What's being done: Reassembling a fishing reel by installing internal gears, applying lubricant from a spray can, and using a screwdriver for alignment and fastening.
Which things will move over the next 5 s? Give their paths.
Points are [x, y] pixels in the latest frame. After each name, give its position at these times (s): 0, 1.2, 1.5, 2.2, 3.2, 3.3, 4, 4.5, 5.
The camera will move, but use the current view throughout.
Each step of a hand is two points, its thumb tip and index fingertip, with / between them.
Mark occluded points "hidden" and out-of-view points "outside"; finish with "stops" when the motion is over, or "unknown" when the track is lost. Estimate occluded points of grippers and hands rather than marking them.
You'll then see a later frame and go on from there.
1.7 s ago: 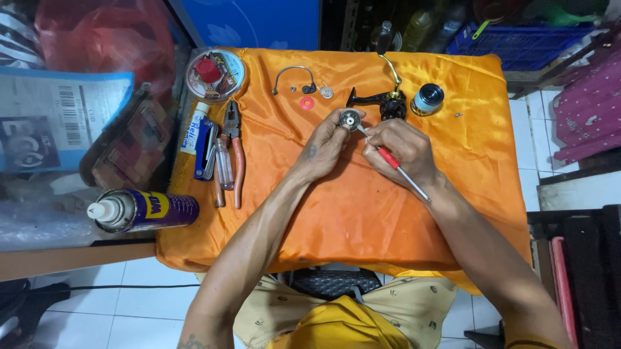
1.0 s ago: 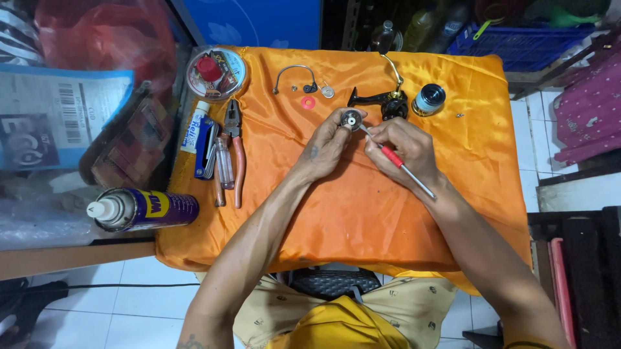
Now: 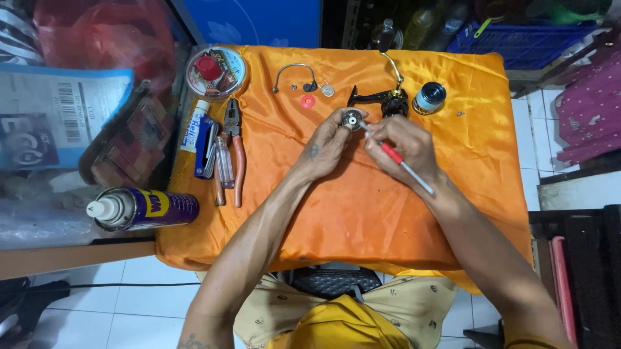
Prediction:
thin metal tool with red grip: [397, 159] [393, 165] [398, 158] [400, 160] [403, 156] [401, 159] [409, 150] stops

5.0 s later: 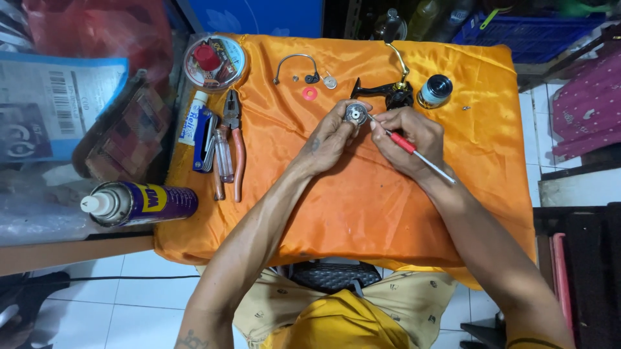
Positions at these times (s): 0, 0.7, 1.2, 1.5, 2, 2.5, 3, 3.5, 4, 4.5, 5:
thin metal tool with red grip: [410, 148] [402, 159] [407, 153] [403, 159] stops
right hand: [373, 125]/[384, 128] [365, 136]/[377, 138] [372, 130]/[382, 134] [367, 139]/[377, 141] [368, 136]/[380, 140] [371, 130]/[381, 135] [370, 131]/[380, 136] [366, 138]/[375, 141] stops

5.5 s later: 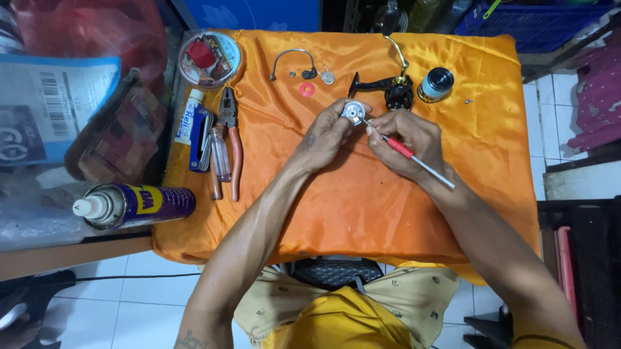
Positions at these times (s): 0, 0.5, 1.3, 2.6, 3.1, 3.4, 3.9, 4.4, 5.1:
left hand: [353, 120]/[370, 111] [352, 123]/[364, 118] [347, 120]/[361, 118] [352, 120]/[360, 125] [354, 115]/[364, 120] stops

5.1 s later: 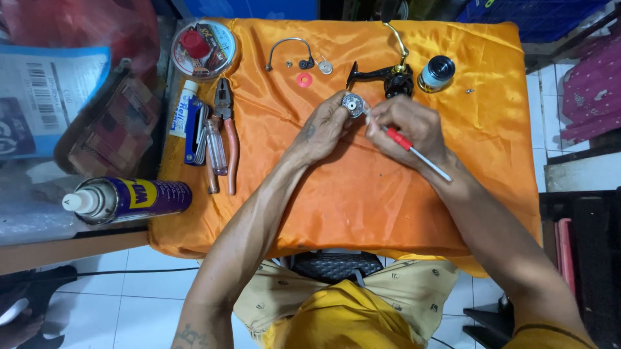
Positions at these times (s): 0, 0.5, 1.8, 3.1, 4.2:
right hand: [368, 124]/[378, 128] [367, 120]/[380, 127] [370, 120]/[383, 126] [369, 121]/[379, 121] [368, 115]/[372, 115]

